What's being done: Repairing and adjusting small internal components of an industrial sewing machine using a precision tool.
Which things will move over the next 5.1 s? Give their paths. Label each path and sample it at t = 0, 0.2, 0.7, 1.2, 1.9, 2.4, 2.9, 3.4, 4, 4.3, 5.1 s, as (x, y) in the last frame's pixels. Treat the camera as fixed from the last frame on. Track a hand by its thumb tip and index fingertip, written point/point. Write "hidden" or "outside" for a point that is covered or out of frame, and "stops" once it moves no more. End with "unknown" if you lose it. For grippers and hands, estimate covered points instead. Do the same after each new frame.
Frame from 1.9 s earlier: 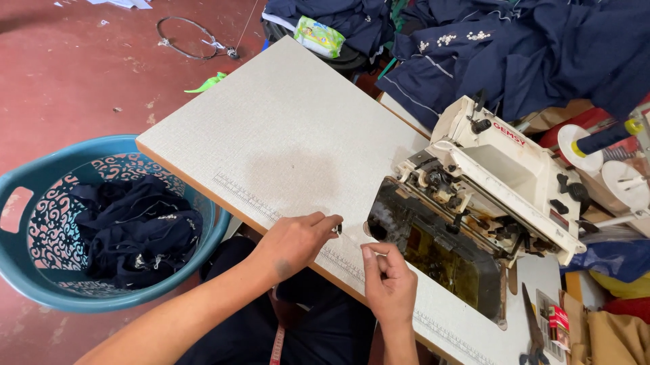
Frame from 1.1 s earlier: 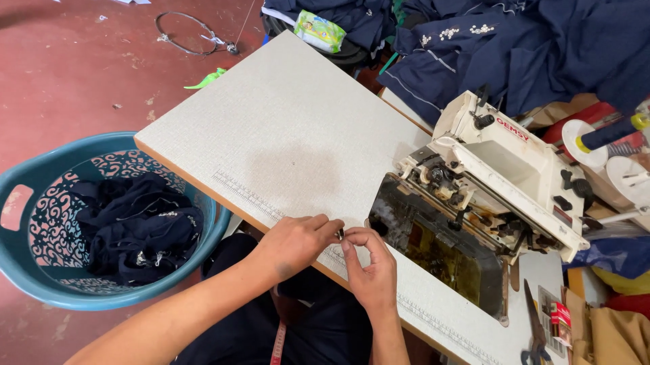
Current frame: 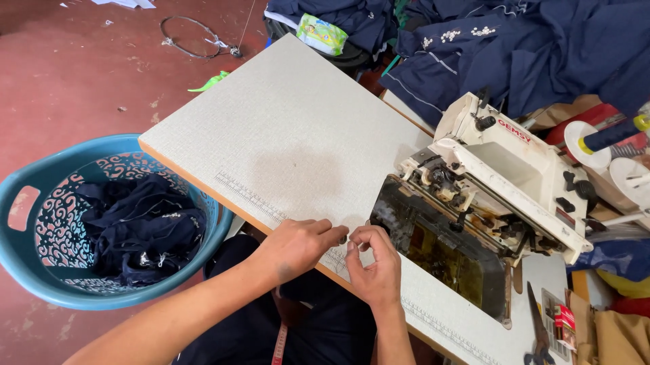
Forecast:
small metal bobbin: (344, 238) (347, 239) (340, 230) (330, 216) (330, 218) (319, 208) (318, 207) (295, 216) hidden hidden hidden
dark metal bobbin case: hidden hidden hidden hidden hidden hidden hidden hidden (303, 226) (303, 231) (290, 231)
thin dark thread: hidden (353, 237) (357, 240) (349, 227) (352, 225) (333, 213) (346, 209) (321, 212) (335, 180) (329, 196) (313, 236)
left hand: (322, 241)/(341, 231) (334, 243)/(350, 232) (336, 233)/(346, 220) (328, 219)/(331, 207) (326, 224)/(335, 207) (314, 214)/(322, 200) (311, 213)/(320, 197) (307, 218)/(308, 214) (307, 207)/(319, 213) (309, 211)/(315, 221) (299, 211)/(307, 220)
right hand: (353, 245)/(351, 247) (358, 242)/(357, 246) (378, 234)/(377, 238) (386, 217)/(385, 221) (411, 213)/(406, 218) (345, 215)/(343, 219) (367, 218)/(365, 222) (342, 210)/(342, 211) (365, 152)/(361, 151) (454, 99)/(455, 97) (321, 238)/(316, 229)

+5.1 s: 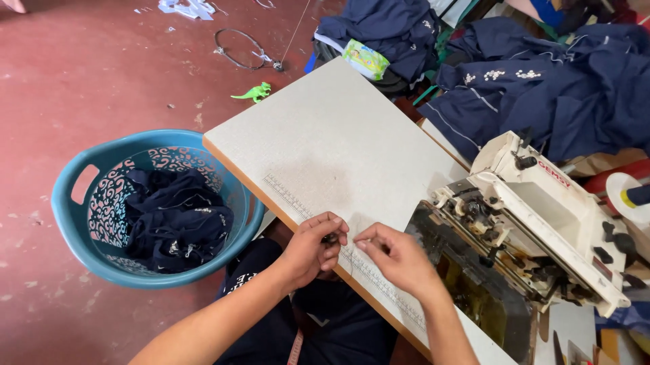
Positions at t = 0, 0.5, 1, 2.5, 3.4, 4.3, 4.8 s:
dark metal bobbin case: (330, 238) (338, 252) (336, 253) (325, 260) hidden (324, 271) (327, 273)
thin dark thread: (351, 246) (374, 230) (385, 235) (377, 233) (375, 222) (379, 238) (380, 240)
left hand: (341, 221)/(347, 230) (352, 235)/(358, 244) (349, 237)/(350, 248) (340, 239)/(337, 254) (331, 225)/(318, 244) (343, 248)/(332, 267) (347, 249)/(336, 270)
right hand: (359, 249)/(354, 240) (394, 224)/(387, 223) (537, 178)/(532, 176) (429, 202)/(428, 200) (325, 273)/(317, 272) (481, 213)/(466, 215) (465, 226)/(457, 226)

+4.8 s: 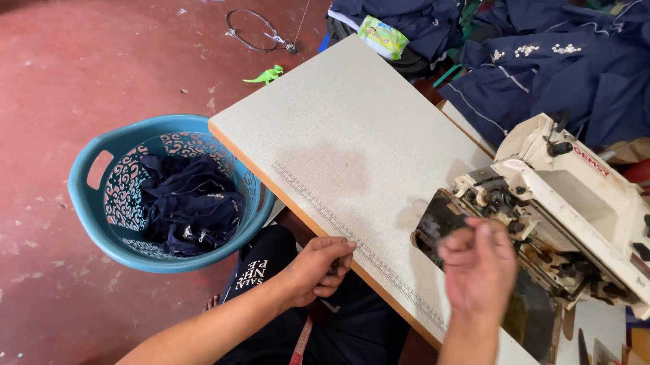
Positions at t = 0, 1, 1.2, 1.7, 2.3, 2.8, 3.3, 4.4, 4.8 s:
dark metal bobbin case: (334, 266) (329, 267) (326, 269) hidden hidden hidden hidden (308, 264) (301, 272)
thin dark thread: (391, 233) (360, 246) (389, 244) (388, 237) (386, 230) (396, 214) (406, 198) (366, 235) (376, 237)
left hand: (356, 241)/(344, 263) (351, 241)/(339, 263) (348, 245)/(334, 268) (346, 244)/(327, 268) (344, 239)/(333, 266) (326, 244)/(318, 268) (320, 235)/(313, 259) (325, 239)/(318, 265) (317, 248)/(310, 271)
right hand: (487, 221)/(477, 221) (383, 244)/(369, 252) (430, 240)/(413, 243) (429, 248)/(416, 217) (366, 249)/(351, 258) (389, 221)/(369, 228) (467, 215)/(437, 197) (397, 233)/(387, 234) (487, 211)/(474, 210)

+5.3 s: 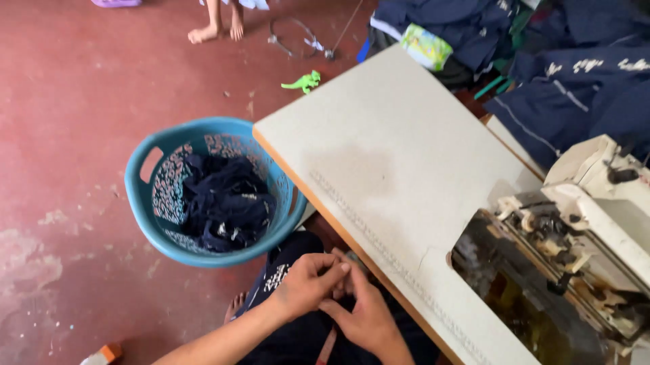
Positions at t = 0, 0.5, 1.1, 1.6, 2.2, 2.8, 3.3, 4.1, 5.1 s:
thin dark thread: (418, 266) (430, 250) (431, 249) (429, 252) (368, 250) (369, 248) (380, 253) (395, 246) (405, 266)
left hand: (348, 260)/(334, 284) (362, 239)/(360, 264) (361, 249)/(362, 272) (358, 243)/(359, 271) (355, 248)/(345, 254) (350, 243)/(357, 258) (347, 248)/(349, 262) (339, 253)/(353, 256) (335, 255)/(348, 257)
right hand: (332, 291)/(340, 251) (370, 258)/(357, 267) (382, 262)/(369, 272) (372, 262)/(365, 274) (385, 251)/(376, 260) (385, 246)/(377, 255) (402, 250)/(391, 258) (434, 261)/(421, 268) (409, 266)/(407, 268)

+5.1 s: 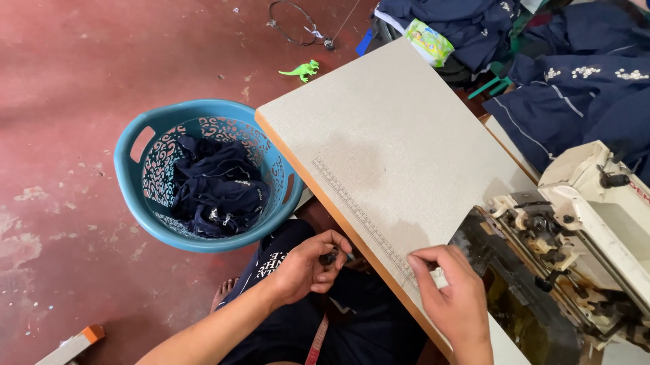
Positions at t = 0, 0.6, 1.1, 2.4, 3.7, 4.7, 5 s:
small metal bobbin: hidden hidden hidden (365, 257) hidden (381, 237) (385, 242)
dark metal bobbin case: (328, 258) (342, 255) (333, 258) (332, 265) (329, 273) (374, 247) (376, 250)
thin dark thread: (404, 264) hidden hidden hidden hidden (428, 234) (436, 246)
left hand: (333, 250)/(346, 253) (357, 268)/(360, 252) (362, 273)/(359, 253) (354, 254)/(353, 263) (343, 249)/(346, 271) (400, 250)/(401, 232) (400, 248)/(396, 255)
right hand: (409, 264)/(406, 266) (388, 288)/(383, 269) (368, 270)/(363, 253) (364, 261)/(368, 256) (373, 261)/(374, 242) (467, 230)/(472, 216) (497, 240)/(511, 230)

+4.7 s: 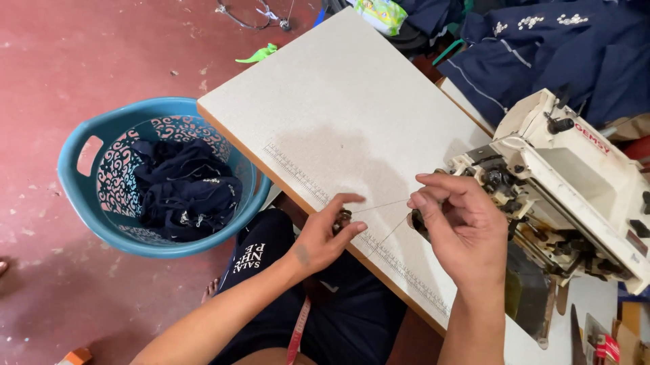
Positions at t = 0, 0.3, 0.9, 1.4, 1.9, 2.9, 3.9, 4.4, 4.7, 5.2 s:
small metal bobbin: (344, 215) (349, 220) (339, 208) (333, 211) (319, 214) (344, 227) (347, 219) (347, 223) (350, 226) (354, 223)
dark metal bobbin case: (338, 226) (341, 229) (331, 230) (324, 227) (317, 229) (317, 226) (308, 231) (309, 238) stops
thin dark thread: (386, 205) (395, 216) (385, 232) (346, 223) (364, 234) hidden hidden hidden hidden hidden
left hand: (364, 226)/(364, 207) (364, 223)/(362, 230) (334, 201)/(357, 212) (332, 203)/(343, 206) (316, 207)/(333, 210) (329, 229)/(339, 195) (337, 222)/(341, 216) (337, 227)/(341, 222) (336, 227)/(341, 221) (331, 227)/(335, 221)
right hand: (418, 196)/(422, 181) (450, 202)/(462, 189) (432, 230)/(446, 220) (353, 232)/(352, 233) (377, 235)/(372, 236) (349, 231)/(346, 223) (351, 226)/(353, 216) (351, 226)/(349, 218) (352, 229)/(353, 221) (358, 226)/(360, 221)

